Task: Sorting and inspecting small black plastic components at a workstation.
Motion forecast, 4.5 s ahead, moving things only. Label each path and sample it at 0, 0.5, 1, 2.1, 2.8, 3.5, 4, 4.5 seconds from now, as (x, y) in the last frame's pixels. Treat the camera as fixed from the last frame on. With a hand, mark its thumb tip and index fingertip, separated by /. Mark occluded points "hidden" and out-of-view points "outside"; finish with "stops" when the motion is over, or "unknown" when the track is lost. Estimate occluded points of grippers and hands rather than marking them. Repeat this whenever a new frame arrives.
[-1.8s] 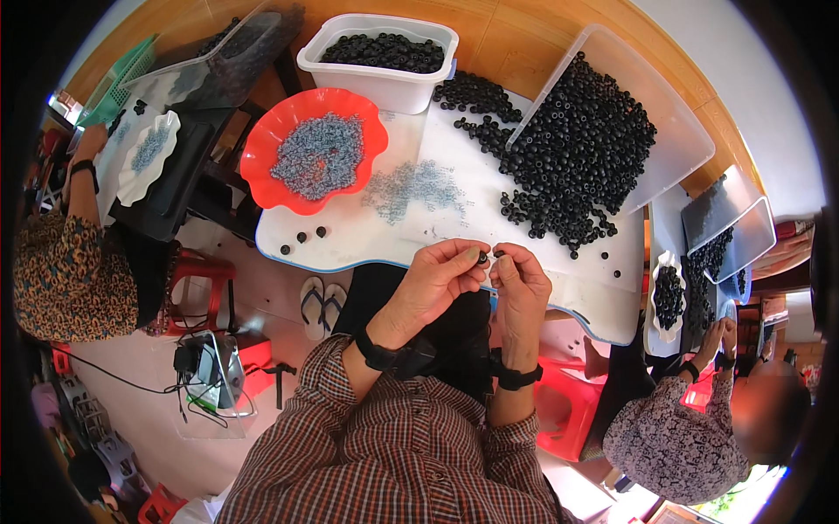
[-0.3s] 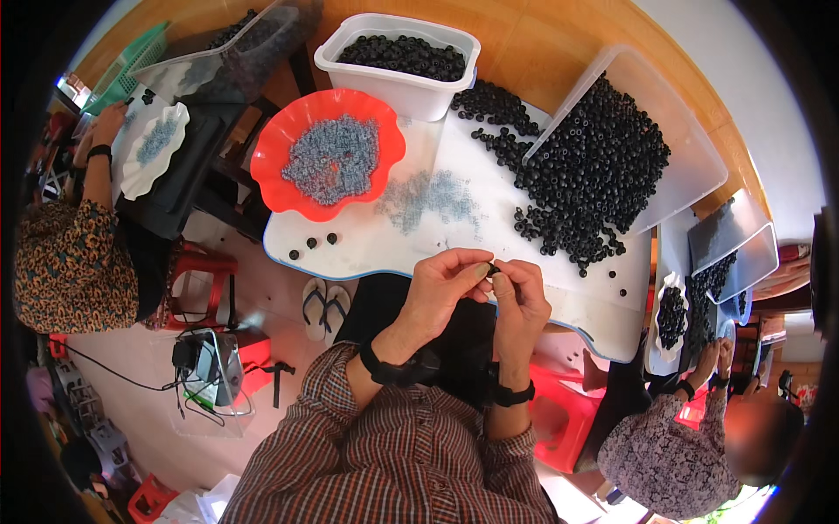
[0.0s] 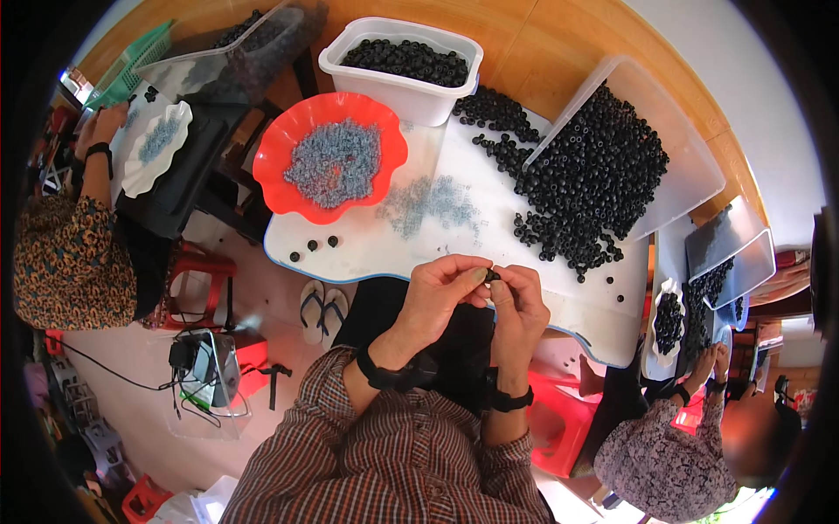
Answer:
left hand: (478, 271)/(488, 263) (477, 274)/(487, 264) (480, 278)/(486, 270) (463, 266)/(482, 260) (468, 267)/(482, 262) (488, 296)/(493, 273) stops
right hand: (495, 283)/(498, 272) (493, 283)/(497, 276) (485, 287)/(490, 278) (492, 287)/(494, 278) (494, 290)/(496, 276) (499, 290)/(499, 284) stops

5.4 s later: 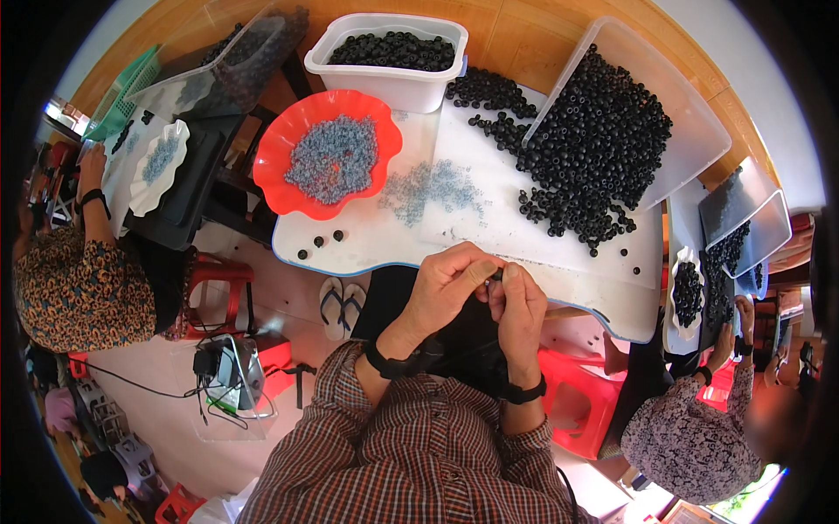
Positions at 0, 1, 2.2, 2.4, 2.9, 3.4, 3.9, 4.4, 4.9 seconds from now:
left hand: (491, 266)/(501, 266) (483, 259)/(496, 256) (494, 280)/(500, 257) (494, 276)/(502, 258) (492, 254)/(504, 247) (422, 47)/(430, 50) (442, 68)/(443, 71) (410, 59)/(411, 53) (382, 48)/(375, 44)
right hand: (515, 264)/(491, 286) (514, 260)/(495, 288) (512, 268)/(503, 273) stops

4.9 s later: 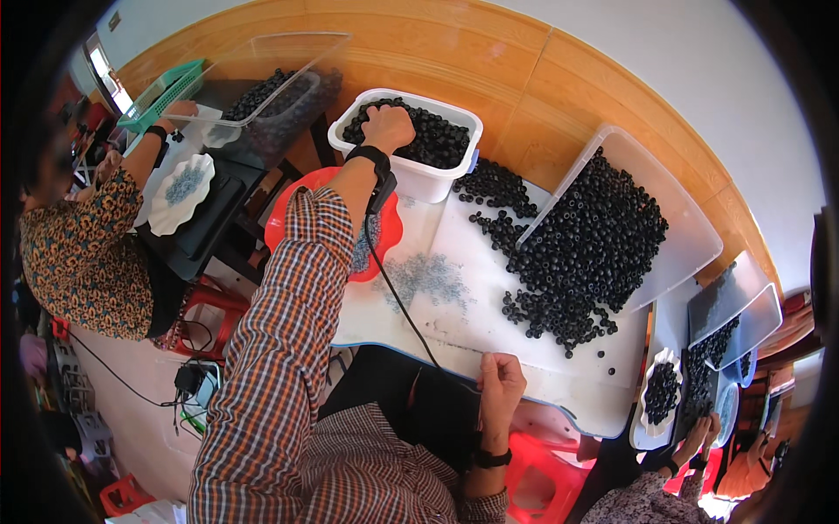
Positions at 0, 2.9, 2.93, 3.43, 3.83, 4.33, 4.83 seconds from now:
left hand: (407, 128)/(402, 121) (378, 108)/(377, 110) (376, 102)/(376, 104) (418, 267)/(424, 255) (462, 319)/(465, 312) (469, 317)/(470, 312) (464, 326)/(467, 320)

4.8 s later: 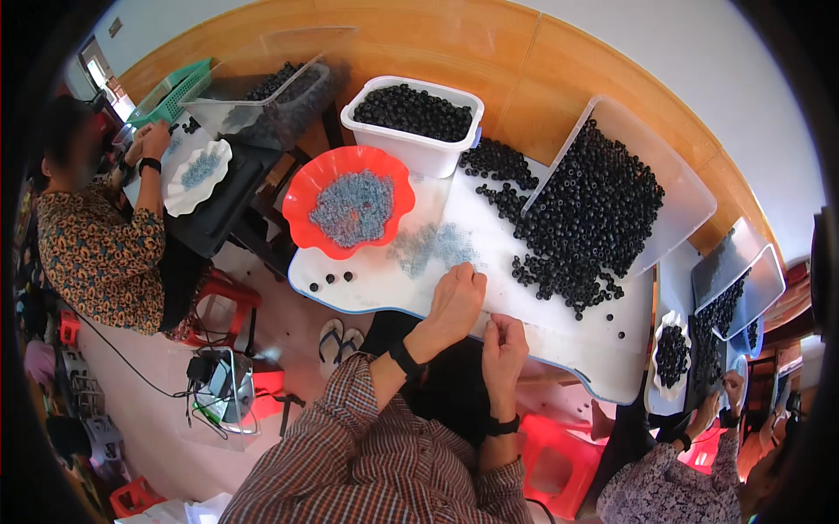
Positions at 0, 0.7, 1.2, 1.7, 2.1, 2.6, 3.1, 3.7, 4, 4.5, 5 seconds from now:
small black plastic wheel: hidden hidden hidden (515, 258) (513, 259) (502, 270) stops
left hand: (475, 291)/(478, 285) (495, 312)/(500, 305) (502, 286)/(507, 283) (517, 278)/(524, 270) (516, 281)/(519, 273) (572, 416)/(600, 405) outside outside (574, 452)/(603, 442) (562, 504)/(572, 493) outside/(563, 512)
right hand: (495, 323)/(496, 319) (501, 322)/(500, 318) (519, 320)/(519, 317) (514, 320)/(516, 316) (515, 320)/(517, 316) (518, 321)/(519, 319) (521, 317)/(521, 315) stops

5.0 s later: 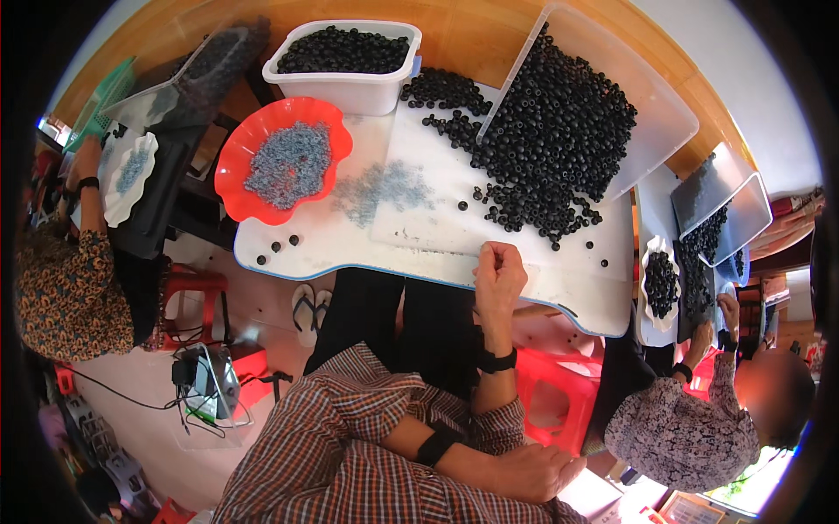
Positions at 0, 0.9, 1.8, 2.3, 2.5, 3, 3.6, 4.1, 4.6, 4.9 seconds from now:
small black plastic wheel: (463, 206) hidden hidden hidden hidden (464, 245) (454, 257) (448, 265) (438, 254) (430, 254)
left hand: (560, 481)/(567, 465) (469, 195)/(483, 188) (456, 208)/(460, 201) (466, 221)/(463, 209) (469, 219)/(468, 209) (454, 238)/(473, 237) (445, 251)/(463, 247) (442, 258)/(457, 256) (429, 247)/(447, 247) (423, 246)/(440, 245)
right hand: (488, 249)/(488, 252) (489, 252)/(487, 254) (488, 253)/(487, 254) (487, 253)/(487, 254) (487, 254)/(488, 254) (494, 258)/(492, 255) (472, 263)/(469, 255) (460, 266)/(462, 262) (475, 213)/(475, 206) (469, 208)/(473, 204)

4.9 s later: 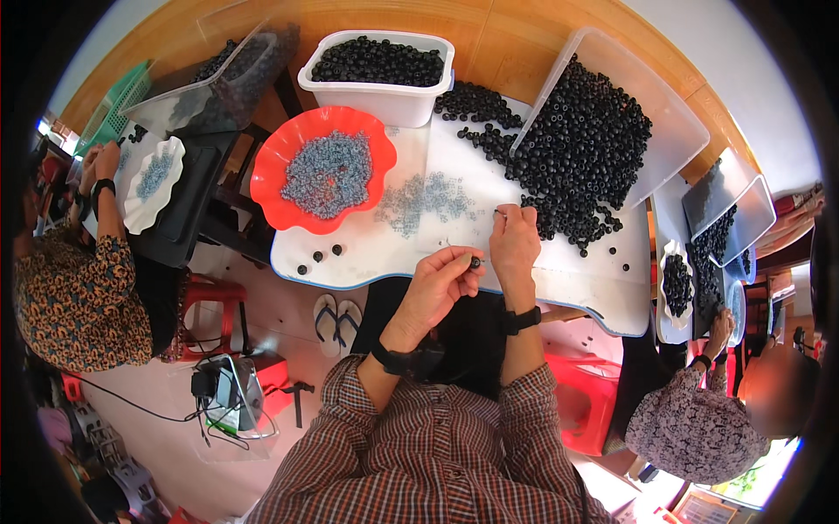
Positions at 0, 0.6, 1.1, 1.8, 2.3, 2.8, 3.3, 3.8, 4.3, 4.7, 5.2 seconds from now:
small black plastic ring: (497, 212) (492, 252) (493, 251) (491, 254) (490, 255) (488, 256) (493, 258) (492, 263) hidden hidden hidden
left hand: (465, 254)/(480, 253) (469, 253)/(485, 249) (468, 253)/(486, 249) (465, 250)/(482, 248) (468, 251)/(484, 247) (469, 253)/(482, 247) (470, 256)/(483, 248) (475, 261)/(485, 250) (479, 264)/(482, 258) (457, 252)/(475, 246) (454, 248)/(472, 245)
right hand: (502, 217)/(505, 213) (495, 257)/(496, 249) (496, 259)/(495, 249) (494, 259)/(491, 254) (491, 260)/(490, 255) (489, 263)/(489, 255) (492, 265)/(495, 259) (493, 267)/(497, 261) (487, 275)/(488, 267) (496, 270)/(498, 262) (491, 270)/(491, 262)

